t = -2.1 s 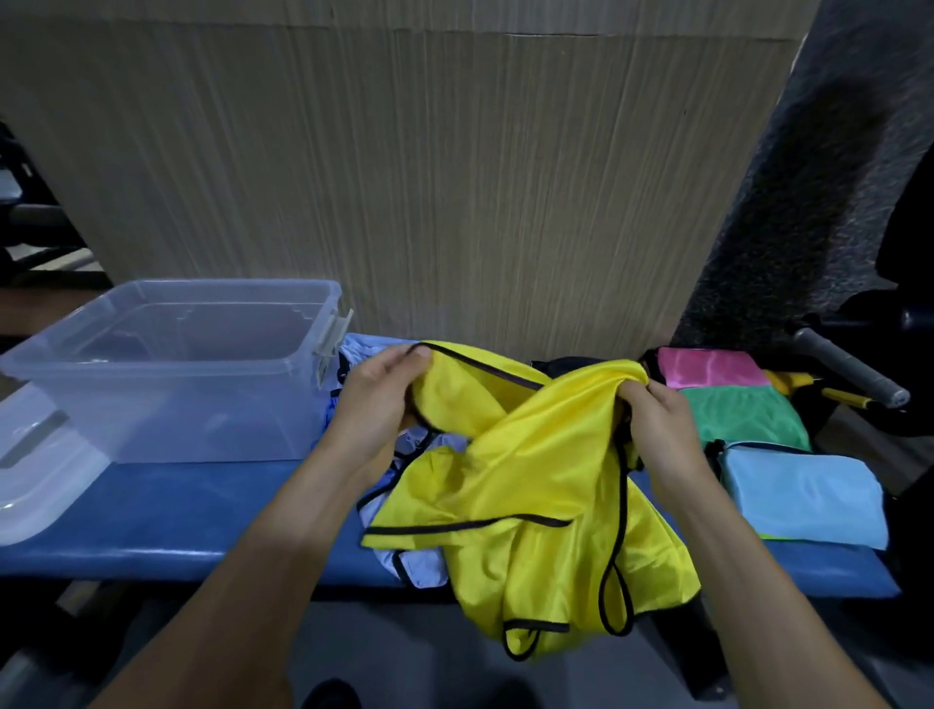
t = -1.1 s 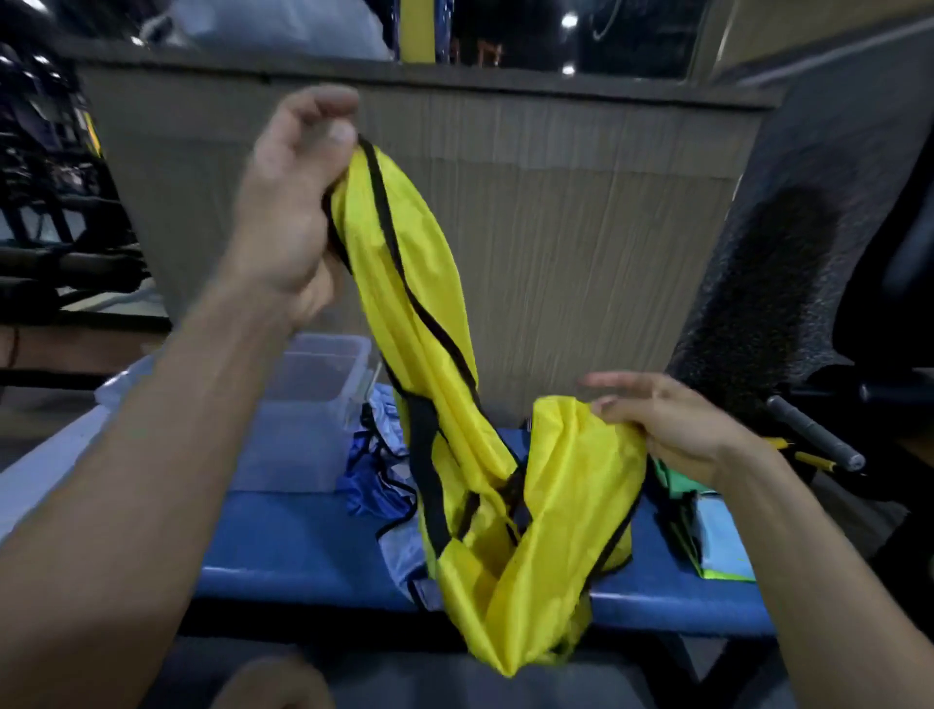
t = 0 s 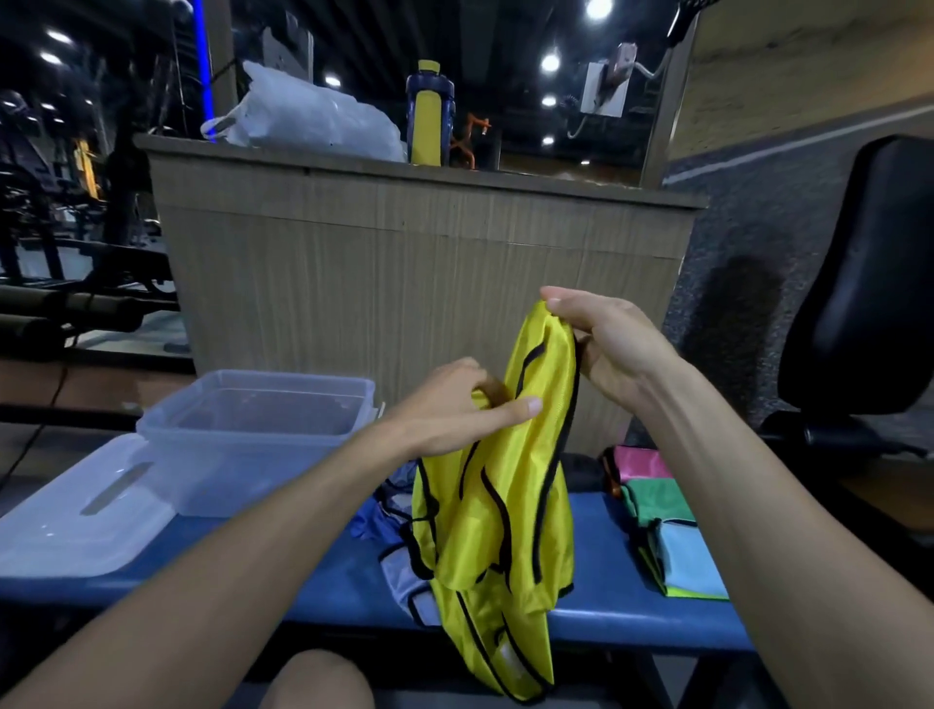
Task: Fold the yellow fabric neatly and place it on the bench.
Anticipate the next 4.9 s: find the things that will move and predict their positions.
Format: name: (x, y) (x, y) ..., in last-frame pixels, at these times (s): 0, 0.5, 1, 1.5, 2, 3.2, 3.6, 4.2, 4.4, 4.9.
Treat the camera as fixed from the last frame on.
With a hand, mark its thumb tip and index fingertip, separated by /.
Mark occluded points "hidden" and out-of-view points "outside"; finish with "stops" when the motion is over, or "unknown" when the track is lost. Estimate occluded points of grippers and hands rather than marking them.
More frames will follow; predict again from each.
yellow sports bib with black trim: (496, 504) (516, 527) (492, 515) (516, 515) (494, 539) (502, 527) (478, 520) (465, 537) (471, 538) (473, 532)
left hand: (540, 406)/(508, 411) (522, 340)/(477, 382) (511, 367)/(496, 391) (510, 406)/(472, 428) (491, 371)/(486, 378) (465, 354)/(484, 356) (484, 354)/(487, 378) (478, 405)/(454, 390) (463, 398)/(447, 385) (411, 313)/(400, 312)
right hand: (547, 309)/(536, 298) (542, 368)/(555, 371) (535, 313)/(549, 335) (554, 280)/(564, 305) (562, 407)/(555, 401) (528, 343)/(542, 344) (479, 367)/(516, 372) (478, 416)/(501, 427) (477, 412)/(504, 428) (503, 470)/(538, 473)

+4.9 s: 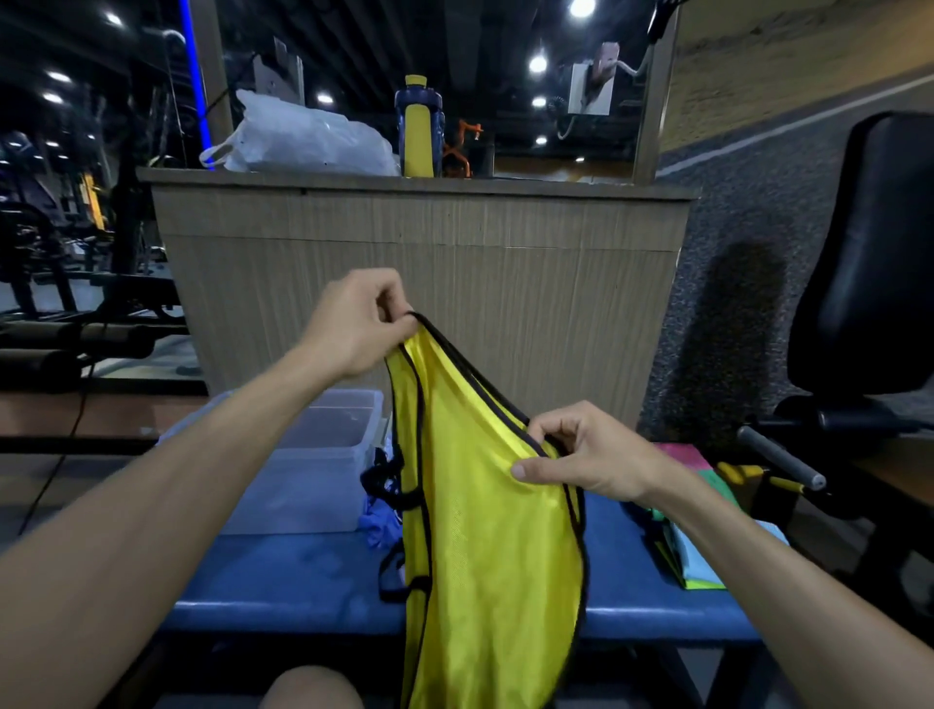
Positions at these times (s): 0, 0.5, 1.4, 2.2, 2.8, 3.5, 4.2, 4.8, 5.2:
yellow sports bib with black trim: (485, 534) (461, 503) (474, 508) (486, 509) (462, 535) (470, 551) (555, 527) (547, 531) (548, 510)
left hand: (411, 323)/(400, 323) (354, 319)/(337, 315) (332, 350)/(345, 342) (320, 365)/(325, 359) (388, 377)/(398, 368) (447, 375)/(475, 370) (536, 529)/(544, 501) (516, 513)/(524, 489) (462, 486)/(455, 444)
right hand: (510, 471)/(545, 472) (588, 434)/(626, 452) (645, 365)/(647, 367) (632, 360)/(632, 373) (583, 379)/(576, 394) (475, 393)/(498, 404) (527, 334)/(517, 340) (545, 328)/(535, 335) (558, 329)/(548, 332)

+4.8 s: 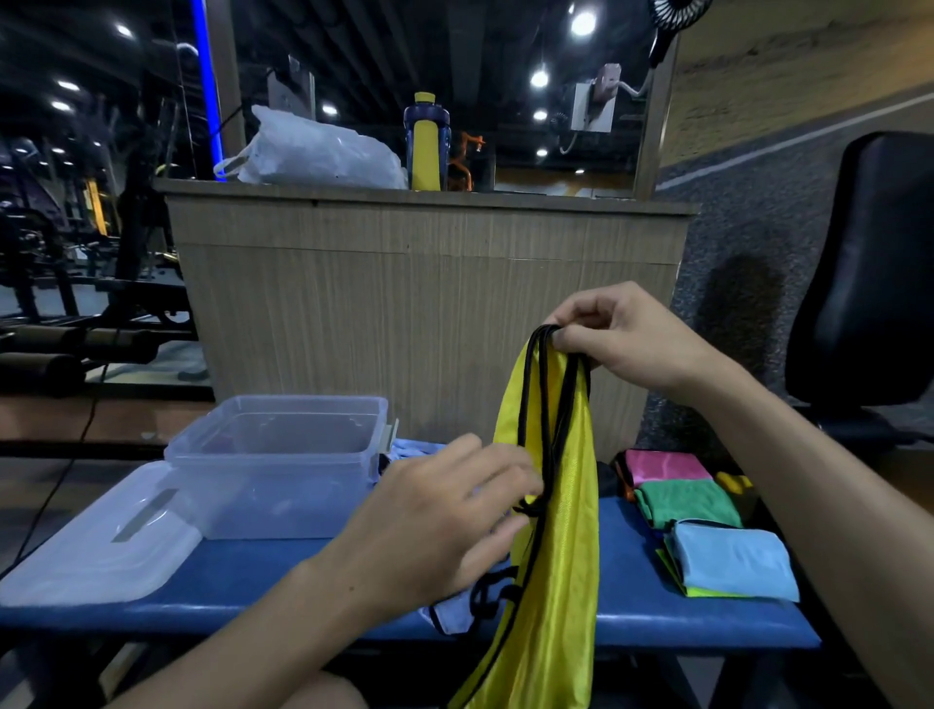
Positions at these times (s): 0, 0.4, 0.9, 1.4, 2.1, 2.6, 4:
yellow sports bib with black trim: (555, 534) (555, 514) (467, 508) (538, 503) (659, 486) (506, 531) (511, 587)
left hand: (526, 516)/(533, 492) (472, 490)/(465, 449) (537, 298)/(497, 324) (454, 337)/(433, 334) (610, 316)/(618, 324) (388, 473)/(403, 478) (541, 569)/(560, 554)
right hand: (553, 338)/(542, 345) (565, 339)/(556, 342) (575, 375)/(562, 372) (590, 371)/(570, 366) (701, 338)/(711, 358) (430, 432)/(434, 428) (666, 618)/(675, 603)

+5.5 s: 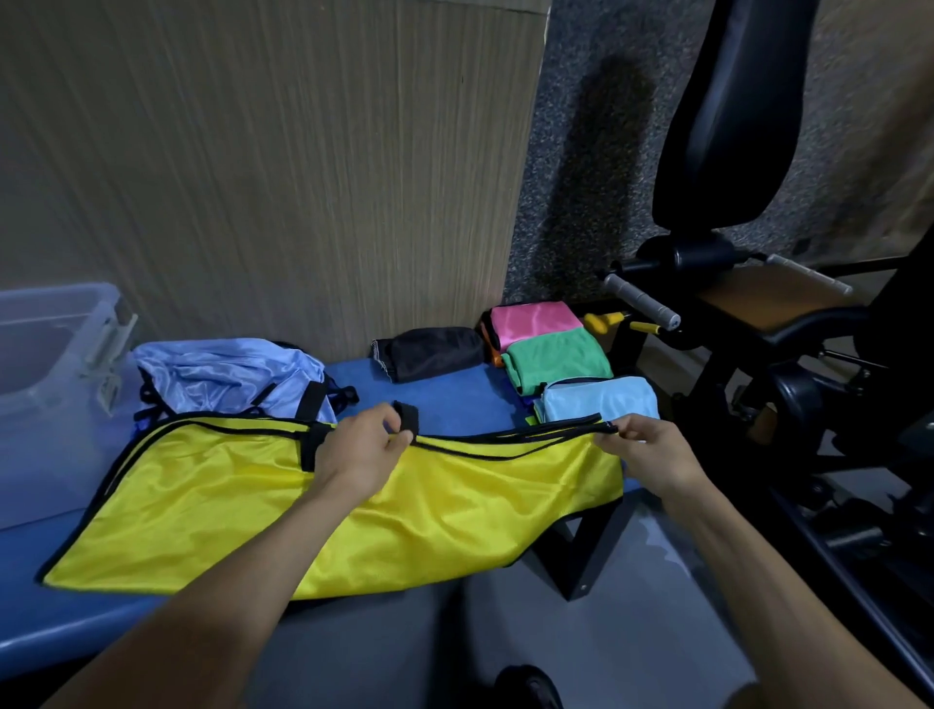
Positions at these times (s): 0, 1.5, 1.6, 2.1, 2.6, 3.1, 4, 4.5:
yellow sports bib with black trim: (358, 512) (363, 510) (365, 509) (367, 505) (369, 508) (372, 501) (371, 502) (297, 507)
left hand: (409, 427)/(396, 431) (328, 459)/(289, 450) (328, 441)/(291, 454) (352, 442)/(355, 418) (409, 445)/(390, 432) (403, 416)/(392, 424) (402, 427)/(421, 411) (320, 438)/(326, 433)
right hand: (596, 440)/(606, 448) (584, 435)/(616, 449) (582, 436)/(614, 452) (589, 413)/(607, 409) (590, 405)/(604, 426) (592, 420)/(619, 445) (573, 419)/(590, 437) (311, 381)/(329, 366)

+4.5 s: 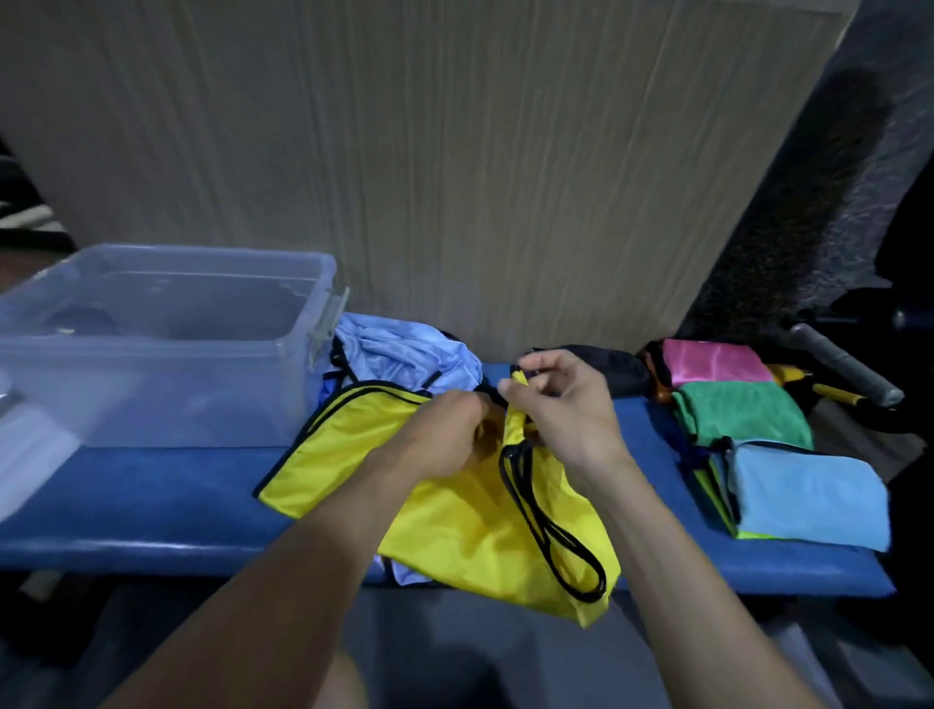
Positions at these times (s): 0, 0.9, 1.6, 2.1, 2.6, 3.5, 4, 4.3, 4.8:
yellow sports bib with black trim: (460, 504) (430, 492) (431, 493) (444, 488) (443, 484) (433, 479) (411, 470) (408, 472) (422, 488)
left hand: (482, 438)/(490, 436) (373, 373)/(372, 379) (393, 389)/(397, 402) (355, 371)/(348, 386) (349, 374)/(341, 378) (376, 384)/(382, 338) (494, 548)/(506, 529) (502, 528)/(504, 533) (405, 447)/(397, 430)
right hand: (501, 385)/(519, 372) (416, 373)/(425, 357) (429, 382)/(412, 366) (510, 441)/(514, 435) (492, 438)/(510, 408) (528, 409)/(537, 399) (519, 424)/(524, 412) (516, 408)/(529, 423) (516, 420)/(546, 448)

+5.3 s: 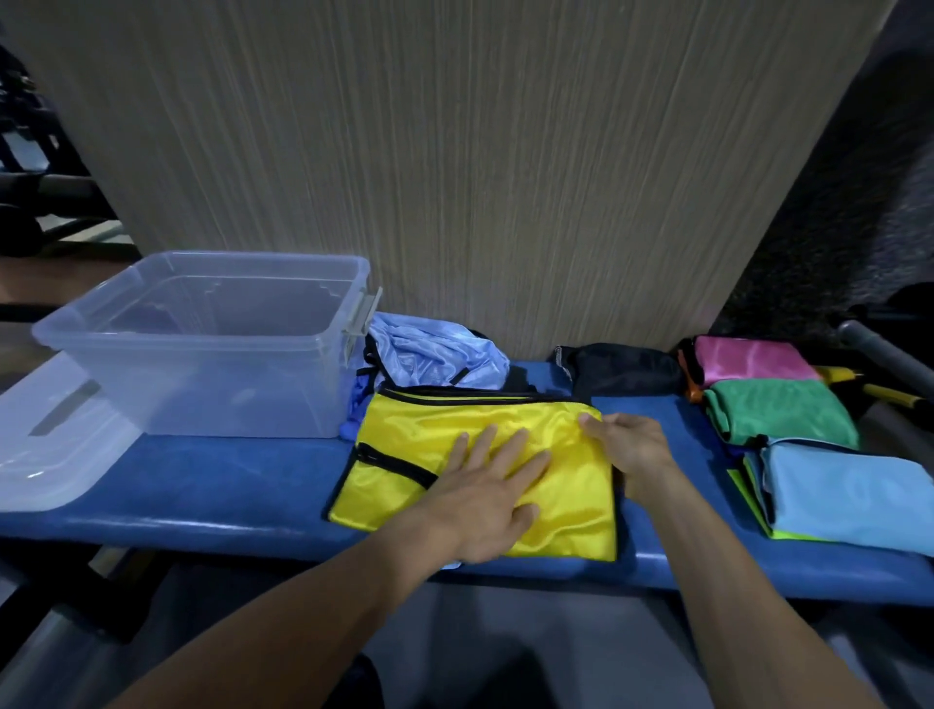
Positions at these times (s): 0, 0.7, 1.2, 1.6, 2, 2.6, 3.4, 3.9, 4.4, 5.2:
yellow sports bib with black trim: (474, 475) (544, 482) (562, 482) (501, 477) (490, 470) (494, 473) (501, 457) (578, 418) (554, 453) (555, 455)
left hand: (537, 504)/(548, 447) (557, 475)/(552, 424) (538, 444)/(552, 435) (484, 396)/(477, 414) (466, 401)/(462, 368) (459, 380)/(466, 382) (495, 549)/(494, 494) (523, 398)/(539, 382) (521, 393)/(521, 396) (513, 397)/(502, 406)
right hand: (579, 417)/(592, 430) (606, 457)/(622, 468) (629, 430)/(623, 422) (448, 462)/(453, 421) (477, 578)/(469, 490) (526, 560)/(502, 515) (545, 519)/(527, 499) (599, 439)/(599, 425) (598, 449)/(600, 444) (644, 530)/(644, 518)

